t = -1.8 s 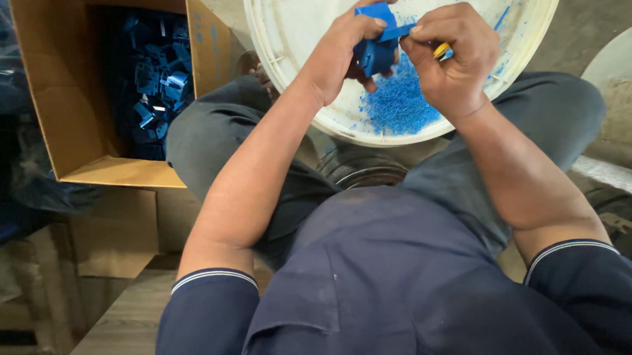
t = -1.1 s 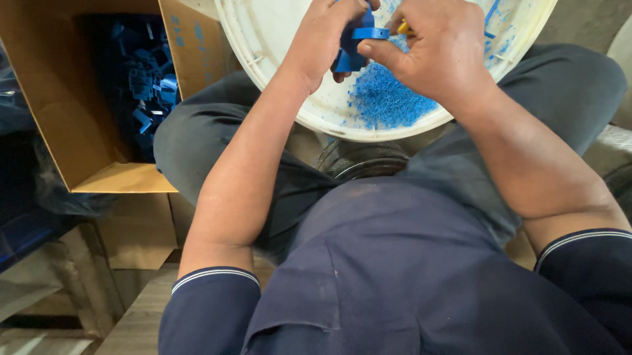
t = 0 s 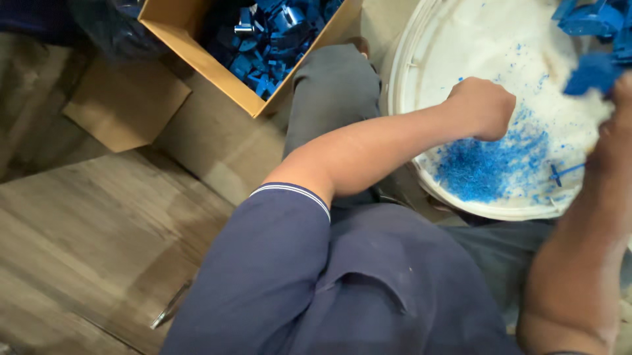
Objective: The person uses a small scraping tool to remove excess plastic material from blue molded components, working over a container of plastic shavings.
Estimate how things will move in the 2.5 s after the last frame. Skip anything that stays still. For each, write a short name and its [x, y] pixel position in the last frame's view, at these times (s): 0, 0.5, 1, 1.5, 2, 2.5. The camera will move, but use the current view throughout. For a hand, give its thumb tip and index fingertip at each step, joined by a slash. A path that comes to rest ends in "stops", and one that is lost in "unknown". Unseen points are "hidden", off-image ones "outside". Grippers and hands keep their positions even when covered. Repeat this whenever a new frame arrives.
blue molded plastic part: hidden hidden outside [449, 72] [426, 82] [397, 89]
yellow-handled scraping knife: hidden [487, 34] outside [478, 106] [463, 109] [436, 103]
left hand: [488, 121]/[488, 118] [404, 97]/[391, 94] [409, 95]/[394, 87] [419, 79]/[433, 38] [418, 79]/[426, 60] [392, 82]/[394, 83]
right hand: [594, 99]/[606, 84] [419, 1]/outside [424, 2]/outside [475, 90]/[462, 60] [472, 75]/[449, 73] [436, 103]/[429, 96]

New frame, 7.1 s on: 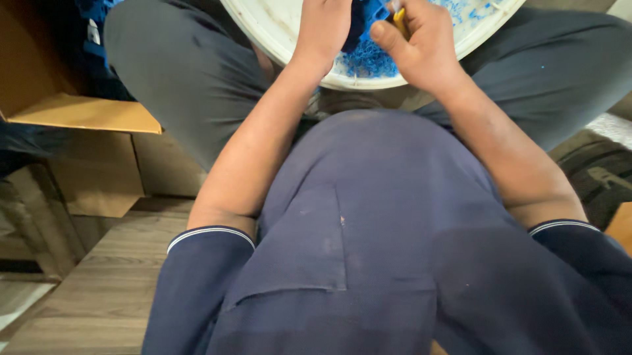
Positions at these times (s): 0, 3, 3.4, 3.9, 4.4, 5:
yellow-handled scraping knife: [400, 17] [388, 26] [388, 14] stops
right hand: [373, 29]/[393, 29] [365, 38]/[388, 38] [360, 39]/[387, 19] [361, 41]/[384, 17] [361, 38]/[387, 25] [362, 35]/[387, 29]

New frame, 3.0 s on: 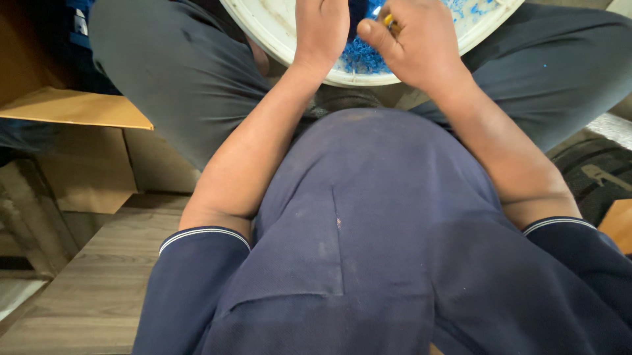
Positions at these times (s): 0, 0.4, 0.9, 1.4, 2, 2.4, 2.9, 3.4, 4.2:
blue molded plastic part: [358, 14] [362, 9] [365, 12] [362, 6] [368, 8] [372, 8] [366, 6] [359, 19] [360, 22]
yellow-handled scraping knife: [389, 19] [389, 6] [387, 9] [390, 11] [392, 10] [393, 14] [400, 6] [391, 7] [387, 8]
left hand: outside outside outside outside outside/[359, 1] outside/[363, 7] outside outside outside/[354, 2]
right hand: [365, 31]/[388, 32] [360, 32]/[388, 11] [361, 34]/[385, 10] [361, 32]/[388, 18] [362, 28]/[388, 22] [365, 24]/[392, 26] [364, 30]/[392, 19] [353, 65]/[388, 11] [350, 62]/[387, 20]

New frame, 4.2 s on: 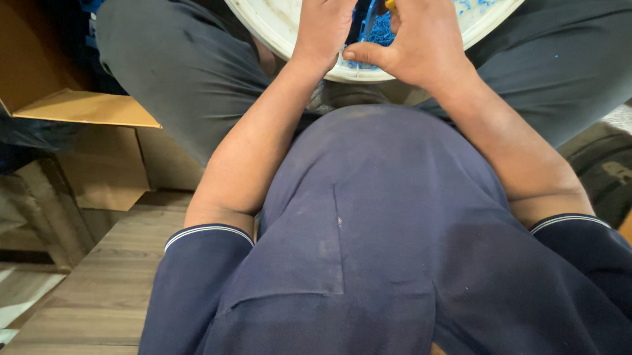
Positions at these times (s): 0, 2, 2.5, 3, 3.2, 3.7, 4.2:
blue molded plastic part: [363, 20] hidden hidden [358, 10] [350, 3] [357, 4] [350, 5]
yellow-handled scraping knife: [390, 5] [379, 9] [376, 17] [381, 28] [396, 15] [394, 9] [389, 14]
right hand: [353, 61]/[390, 18] [350, 46]/[372, 8] [347, 50]/[369, 15] [354, 39]/[386, 38] [357, 33]/[393, 29] [363, 20]/[395, 24] [361, 19]/[395, 32]

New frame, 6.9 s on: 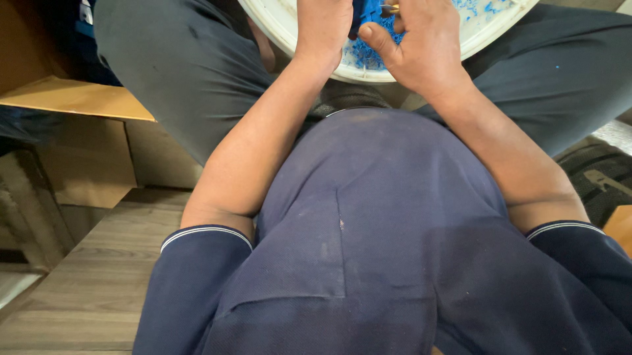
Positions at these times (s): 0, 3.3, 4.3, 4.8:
yellow-handled scraping knife: [394, 9] [390, 11] [384, 13] [374, 35]
right hand: [366, 37]/[390, 10] [353, 59]/[387, 15] [349, 59]/[380, 20] [348, 53]/[383, 37]

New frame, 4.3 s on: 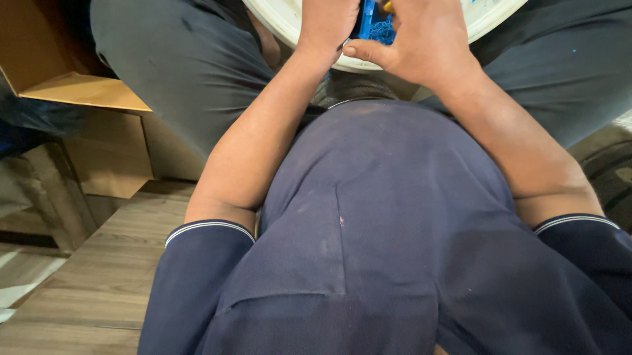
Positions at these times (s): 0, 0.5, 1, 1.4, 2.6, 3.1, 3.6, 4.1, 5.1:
blue molded plastic part: hidden hidden [365, 19] [366, 18] hidden [369, 16] outside [375, 4] [376, 12]
yellow-handled scraping knife: [388, 7] [378, 30] [386, 13] [387, 11] [383, 26] [385, 30] outside outside outside
right hand: [353, 55]/[384, 15] [351, 49]/[387, 32] [351, 51]/[383, 15] [355, 50]/[385, 19] [356, 49]/[387, 30] [360, 39]/[391, 35] [382, 19]/outside [371, 40]/outside [357, 48]/[390, 4]

